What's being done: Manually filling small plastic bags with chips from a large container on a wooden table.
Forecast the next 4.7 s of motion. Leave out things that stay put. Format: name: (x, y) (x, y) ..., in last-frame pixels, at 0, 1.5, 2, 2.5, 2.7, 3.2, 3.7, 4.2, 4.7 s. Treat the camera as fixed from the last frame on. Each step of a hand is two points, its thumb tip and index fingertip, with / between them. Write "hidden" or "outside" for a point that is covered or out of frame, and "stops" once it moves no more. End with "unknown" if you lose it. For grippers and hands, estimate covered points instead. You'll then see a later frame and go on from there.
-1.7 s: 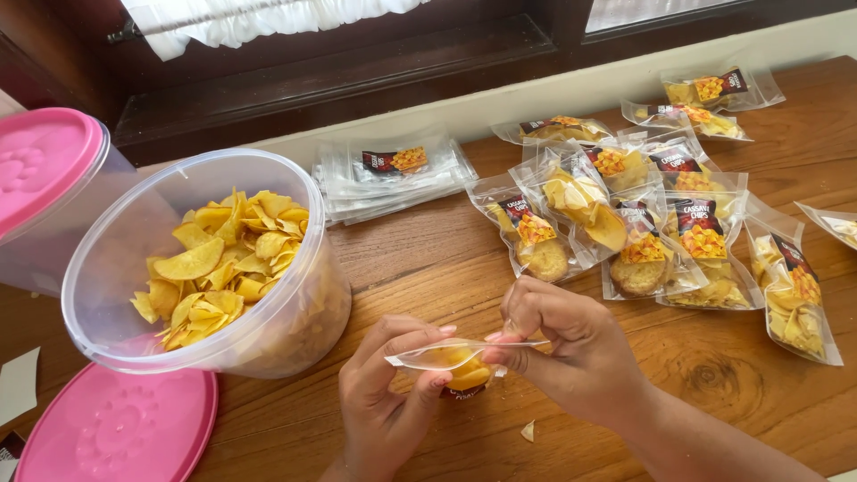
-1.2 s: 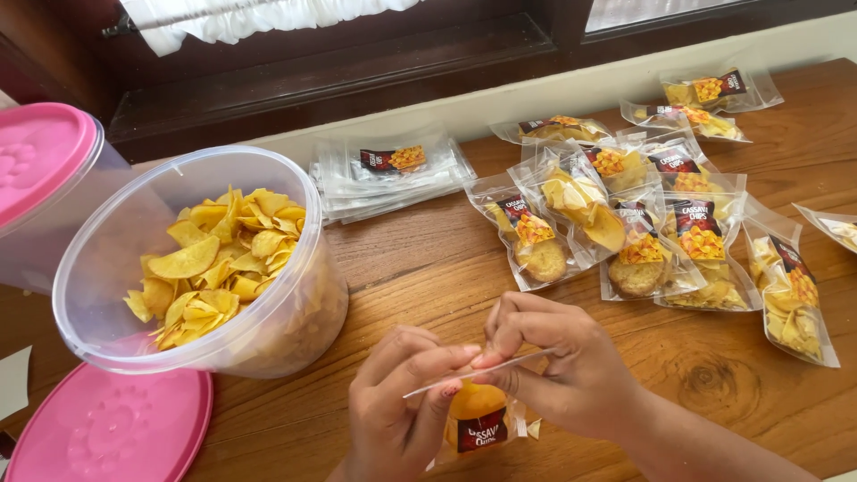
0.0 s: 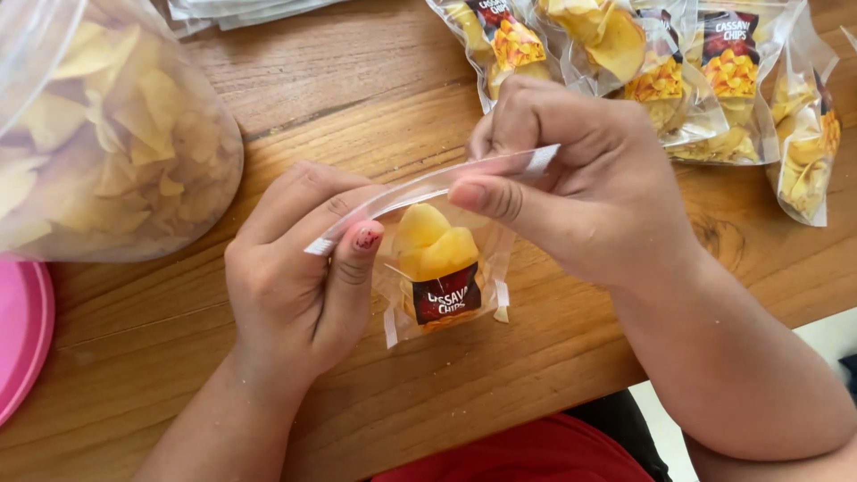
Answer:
small filled bag of cassava chips: (439, 268) (576, 116) outside (738, 40) stops
left hand: (366, 223)/(401, 201) (408, 210)/(386, 137) (408, 240)/(403, 174) (415, 247)/(399, 185) (415, 252)/(392, 207) (404, 248)/(386, 195) (407, 254)/(391, 198) (411, 253)/(390, 202) (415, 245)/(407, 188)
right hand: (452, 194)/(512, 196) (544, 151)/(516, 63) outside outside outside outside outside outside outside

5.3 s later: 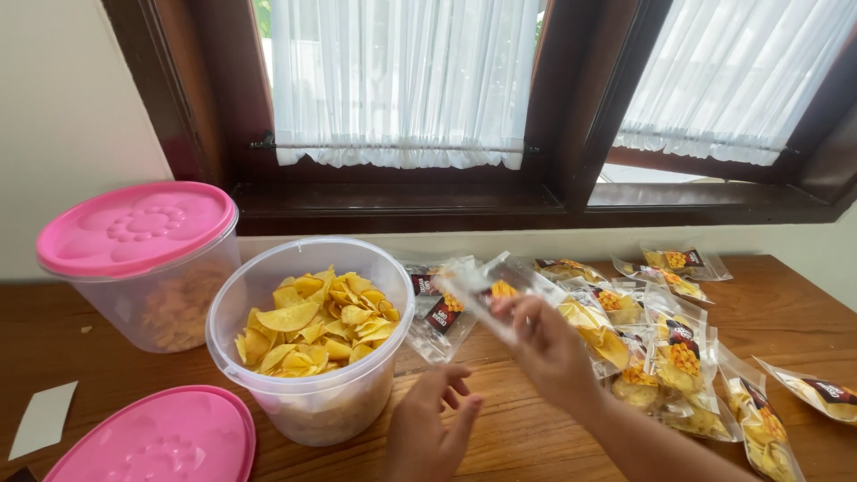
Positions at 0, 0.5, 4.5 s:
clear labeled zip bag: (495, 293) (517, 380) (523, 414)
left hand: (479, 400)/(472, 378) (513, 422)/(501, 436) (538, 409)/(541, 390)
right hand: (504, 339)/(510, 338) (507, 453)/(500, 401) (525, 431)/(510, 411)

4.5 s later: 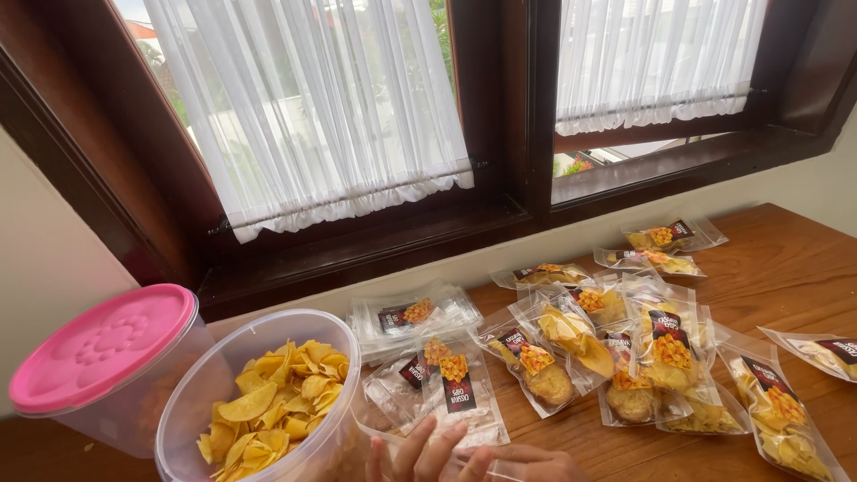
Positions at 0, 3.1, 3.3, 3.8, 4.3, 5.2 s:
clear labeled zip bag: (479, 467) (440, 465) (438, 460) outside outside outside
handful of yellow chips: hidden (252, 365) (281, 343) (446, 382) (452, 439) (415, 445)
left hand: (494, 459)/(483, 442) (407, 446)/(463, 422) (402, 441)/(465, 414) outside/(454, 430) outside/(489, 456) outside/(473, 444)
right hand: outside/(474, 462) (260, 387)/(250, 363) (278, 379)/(282, 353) (462, 388)/(456, 368) (463, 449)/(452, 436) (428, 432)/(422, 426)

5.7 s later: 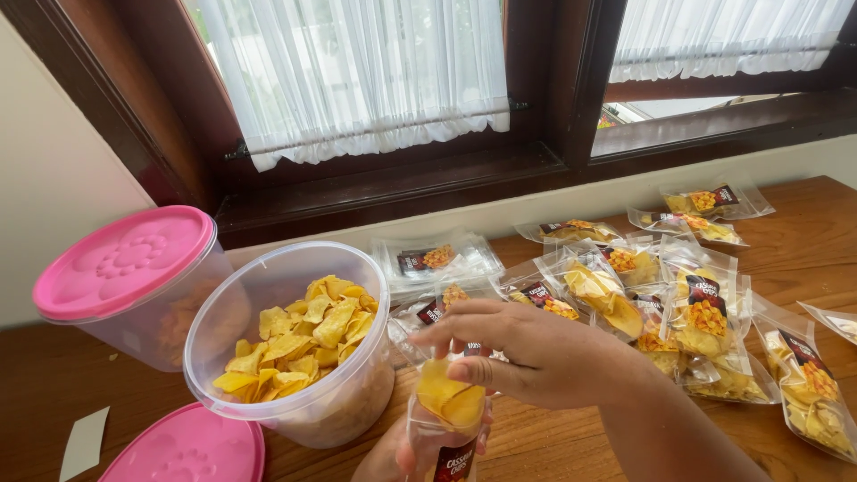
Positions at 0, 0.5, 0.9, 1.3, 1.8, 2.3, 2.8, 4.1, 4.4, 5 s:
clear labeled zip bag: (450, 450) (449, 451) (441, 452) (469, 427) (454, 411) (454, 411) (454, 408) (447, 392) (455, 388) (454, 393)
handful of yellow chips: (450, 398) (449, 438) (429, 438) (448, 419) (432, 417) (432, 420) (431, 418) (433, 410) (437, 407) hidden
handful of yellow chips: hidden hidden hidden hidden hidden (312, 315) (314, 314) (469, 343) (492, 342) (481, 360)
right hand: (450, 364)/(412, 347) (445, 408)/(446, 415) (439, 401)/(428, 400) (399, 346)/(386, 331) (332, 355)/(305, 294) (331, 350)/(302, 295) (334, 326)/(302, 296) (486, 348)/(490, 331) (508, 338)/(526, 326) (471, 344)/(507, 351)

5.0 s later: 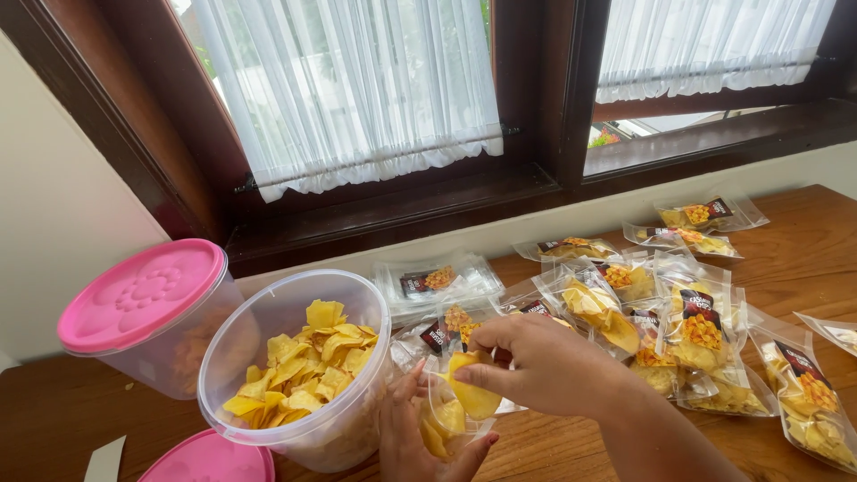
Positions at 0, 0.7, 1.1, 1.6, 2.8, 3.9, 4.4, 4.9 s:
clear labeled zip bag: (449, 419) (448, 424) (438, 421) (450, 425) (437, 456) (442, 444) (438, 442) (458, 440)
handful of yellow chips: (470, 387) (461, 404) (437, 412) hidden hidden hidden hidden hidden
small pinch of yellow chips: hidden hidden hidden hidden hidden hidden (344, 345) (457, 391)
left hand: (495, 436)/(420, 366) (495, 438)/(418, 368) (484, 437)/(410, 365) (490, 444)/(433, 368) (426, 445)/(450, 386) (436, 408)/(452, 380) (431, 419)/(449, 375) (501, 464)/(453, 373)
right hand: (460, 372)/(495, 378) (465, 377)/(492, 383) (443, 385)/(437, 386) (439, 459)/(445, 432) (404, 442)/(414, 425) (322, 409)/(303, 396) (336, 374)/(335, 350) (444, 421)/(436, 392)

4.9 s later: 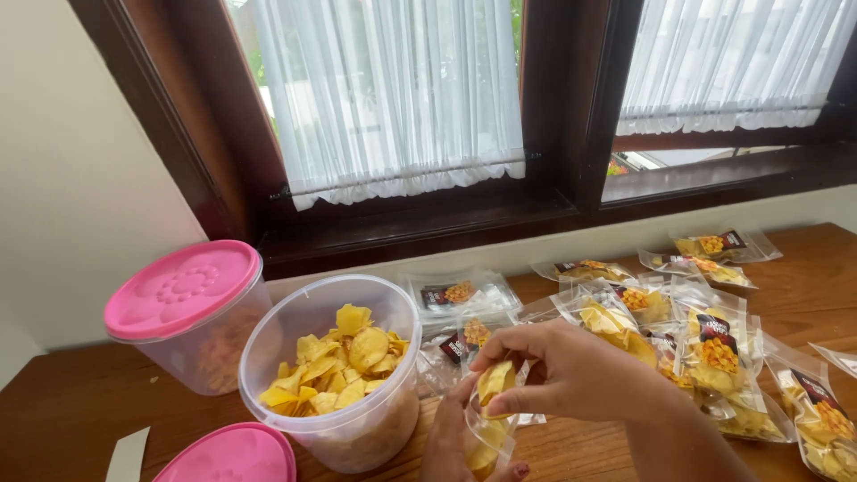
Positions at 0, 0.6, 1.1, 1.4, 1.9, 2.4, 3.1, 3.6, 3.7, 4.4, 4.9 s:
clear labeled zip bag: (489, 435) (477, 426) (476, 424) (490, 434) (494, 430) (488, 434) (477, 441) (469, 426) (470, 422) (464, 415) (448, 398)
small pinch of yellow chips: (495, 384) (482, 407) (478, 409) (490, 423) (496, 421) hidden hidden hidden hidden hidden hidden
left hand: (531, 458)/(483, 373) (522, 437)/(455, 365) (515, 428)/(448, 365) (521, 441)/(471, 372) (529, 446)/(475, 373) (526, 459)/(489, 372) (476, 439)/(473, 394) (433, 388)/(449, 366) (429, 390)/(444, 364) (446, 403)/(442, 384) (465, 420)/(437, 361)
right hand: (484, 410)/(474, 385) (484, 407)/(480, 402) (485, 384)/(488, 408) (509, 424)/(483, 417) (498, 406)/(504, 403) (490, 389)/(480, 403) (493, 420)/(483, 404) (482, 389)/(489, 366) (484, 397)/(499, 380) (470, 398)/(482, 387) (469, 406)/(452, 376)

